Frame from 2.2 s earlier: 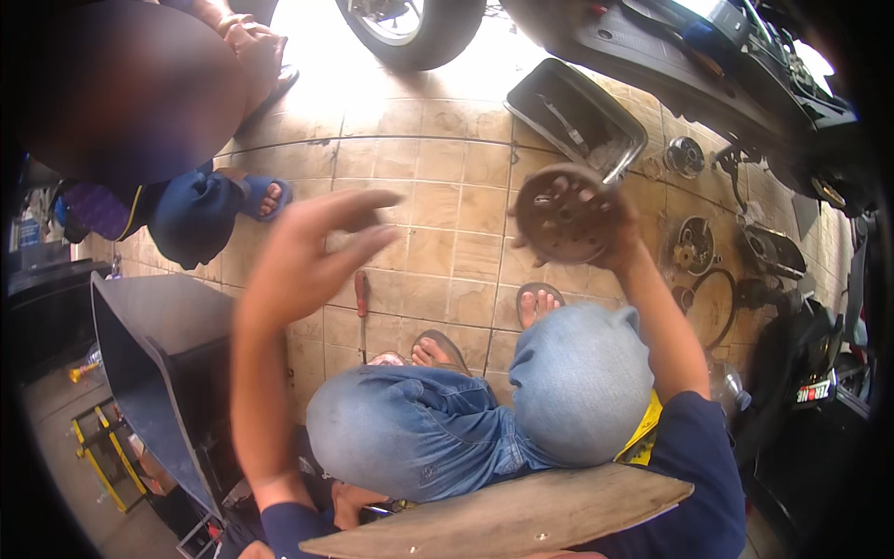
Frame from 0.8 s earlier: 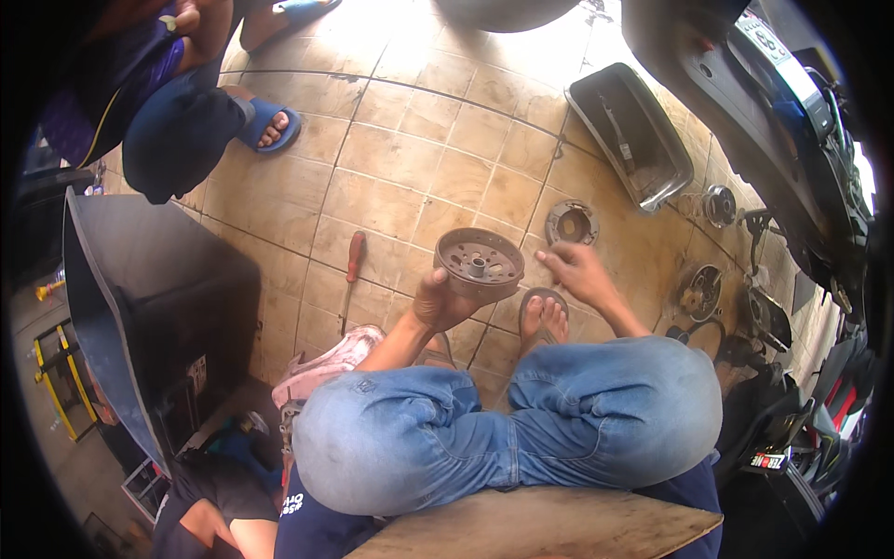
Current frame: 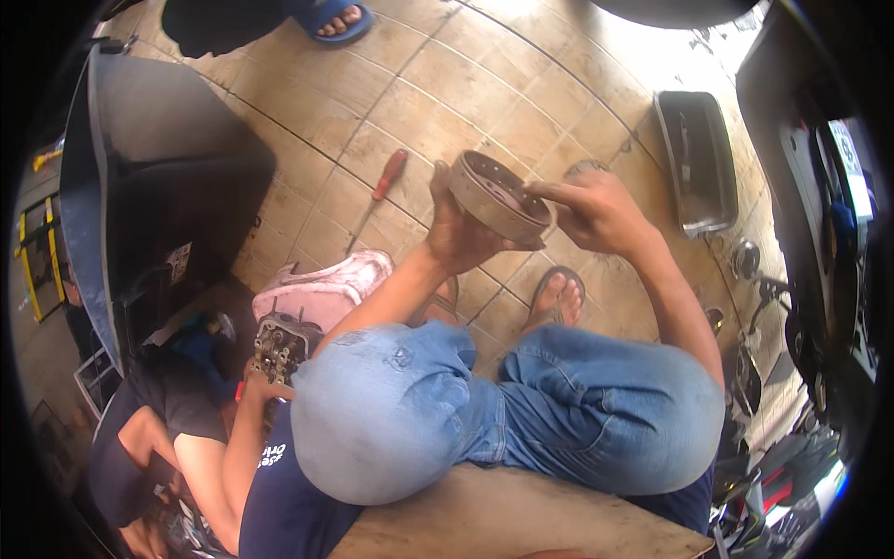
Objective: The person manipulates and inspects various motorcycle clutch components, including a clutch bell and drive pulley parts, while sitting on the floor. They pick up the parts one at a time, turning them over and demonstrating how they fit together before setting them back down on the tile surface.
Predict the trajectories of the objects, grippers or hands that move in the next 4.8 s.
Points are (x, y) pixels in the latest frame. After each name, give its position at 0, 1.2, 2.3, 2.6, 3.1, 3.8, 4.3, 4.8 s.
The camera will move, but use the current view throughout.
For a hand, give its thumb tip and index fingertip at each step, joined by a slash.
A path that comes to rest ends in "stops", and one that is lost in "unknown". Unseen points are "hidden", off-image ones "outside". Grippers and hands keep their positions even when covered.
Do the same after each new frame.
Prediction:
brown perforated clutch bell: (500, 198) (480, 188) (461, 194) (462, 204) (471, 212) (491, 217) (491, 213) (483, 203)
left hand: (419, 163)/(521, 171) (413, 159)/(504, 169) (405, 172)/(482, 190) (412, 179)/(481, 199) (431, 183)/(483, 207) (454, 188)/(502, 213) (471, 190)/(494, 201) (445, 180)/(493, 187)
right hand: (566, 211)/(537, 192) (573, 186)/(561, 159) (564, 182)/(571, 160) (541, 184)/(547, 159) (541, 188)/(550, 165) (548, 197)/(556, 165) (546, 201)/(546, 168) (545, 201)/(543, 166)

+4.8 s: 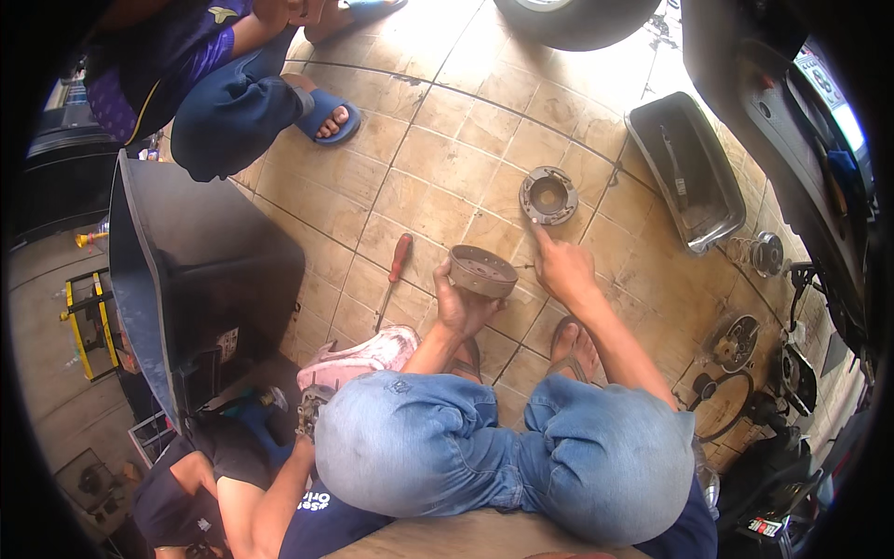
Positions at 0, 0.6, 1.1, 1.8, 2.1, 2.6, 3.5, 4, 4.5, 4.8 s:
grey clutch shoe assembly: (548, 196) (548, 196) (548, 196) (548, 196) (550, 203) (567, 213) (570, 235) (547, 245) (551, 257) (546, 239)
left hand: (442, 258)/(490, 253) (431, 260)/(483, 248) (433, 261)/(480, 248) (437, 263)/(478, 250) (451, 260)/(482, 256) (478, 271)/(461, 274) (487, 286)/(454, 271) (479, 284)/(456, 269) (477, 281)/(443, 245) (465, 268)/(452, 244)
right hand: (543, 255)/(534, 222) (544, 257)/(532, 218) (542, 270)/(541, 241) (542, 225)/(552, 162) (547, 226)/(548, 165) (558, 247)/(587, 152) (627, 257)/(574, 172) (612, 258)/(549, 203) (641, 217)/(537, 211) (618, 215)/(561, 193)

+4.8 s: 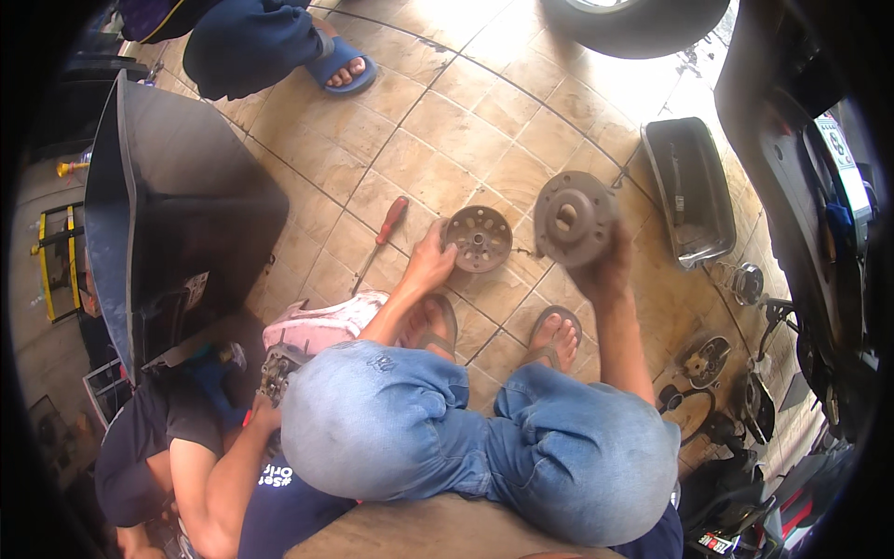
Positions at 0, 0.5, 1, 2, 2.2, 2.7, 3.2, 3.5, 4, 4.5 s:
brown perforated clutch bell: (478, 239) (472, 224) (484, 220) (434, 215) (429, 217) (492, 220) (556, 229) (549, 233) (540, 234) (503, 217)
grey clutch shoe assembly: (574, 218) (549, 208) (561, 208) stops
left hand: (455, 243)/(445, 217) (450, 240)/(457, 226) (472, 230)/(485, 224) (430, 226)/(480, 229) (425, 224)/(488, 217) (472, 230)/(482, 215) (486, 254)/(518, 231) (483, 258)/(522, 245) (507, 266)/(521, 252) (474, 251)/(484, 244)
right hand: (631, 214)/(574, 183) (540, 231)/(561, 179) (510, 256)/(518, 207) (490, 234)/(488, 227) (517, 230)/(515, 224) (484, 274)/(511, 167) (595, 231)/(547, 202) (590, 227)/(541, 205) (575, 221)/(533, 209) (531, 185)/(486, 195)

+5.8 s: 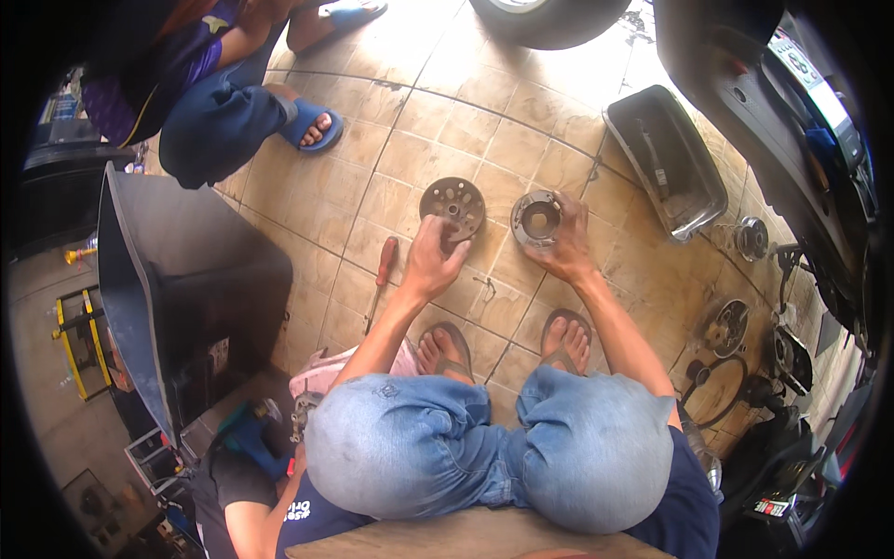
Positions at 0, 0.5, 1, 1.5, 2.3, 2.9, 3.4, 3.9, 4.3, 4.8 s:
grey clutch shoe assembly: (539, 219) (518, 239) (514, 258) (509, 254) (473, 214) (499, 224) (494, 232) (490, 261) (503, 269) (538, 223)
left hand: (467, 244)/(456, 227) (501, 257)/(496, 228) (498, 269)/(503, 238) (493, 260)/(494, 233) (452, 238)/(458, 218) (479, 248)/(471, 216) (480, 251)/(496, 229) (489, 270)/(519, 245) (500, 278)/(526, 264) (437, 216)/(425, 209)
right hand: (526, 242)/(553, 192) (526, 267)/(550, 201) (523, 278)/(534, 230) (531, 257)/(539, 228) (500, 269)/(508, 215) (518, 244)/(534, 191) (504, 274)/(522, 242) (486, 309)/(514, 261) (495, 317)/(508, 226) (534, 247)/(538, 191)

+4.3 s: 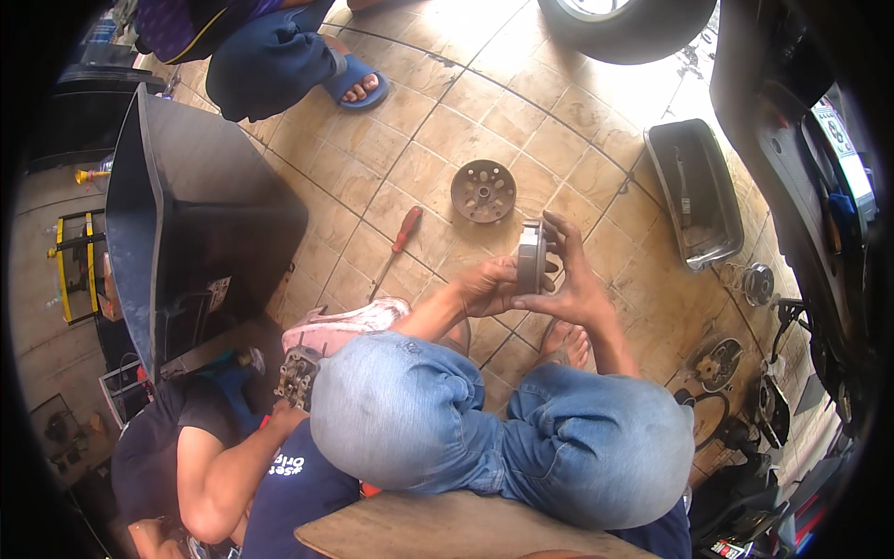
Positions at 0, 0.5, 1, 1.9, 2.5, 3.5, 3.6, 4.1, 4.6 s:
brown perforated clutch bell: (483, 193) (486, 192) (513, 194) hidden hidden hidden hidden hidden hidden
grey clutch shoe assembly: (532, 257) (567, 223) stops
left hand: (526, 265)/(551, 259) (469, 196)/(457, 187) (492, 208)/(501, 213) unknown
right hand: (514, 301)/(545, 216) (559, 245)/(573, 193) (532, 242)/(568, 180) (544, 260)/(554, 220) (801, 360)/(815, 361) (817, 339)/(813, 335) (819, 342)/(815, 349) (817, 355)/(822, 353) (807, 386)/(803, 391)

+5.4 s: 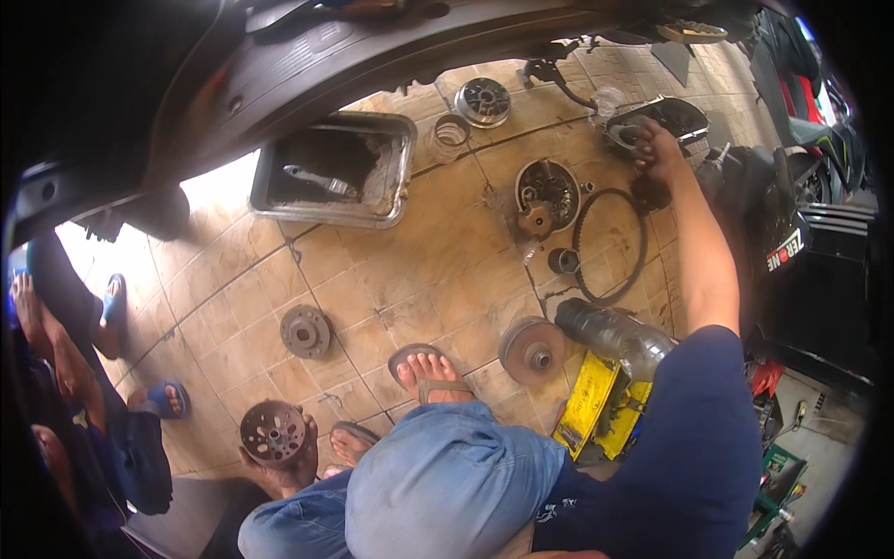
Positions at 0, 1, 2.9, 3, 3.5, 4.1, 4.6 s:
brown perforated clutch bell: hidden (253, 420) (248, 423) (250, 423) (255, 409) (267, 402) (278, 411)
right hand: (645, 117)/(624, 129) (340, 273)/(343, 268) (422, 339)/(432, 333) (428, 337)/(439, 332) (448, 331)/(461, 333) (364, 328)/(358, 300) (322, 338)/(290, 309)

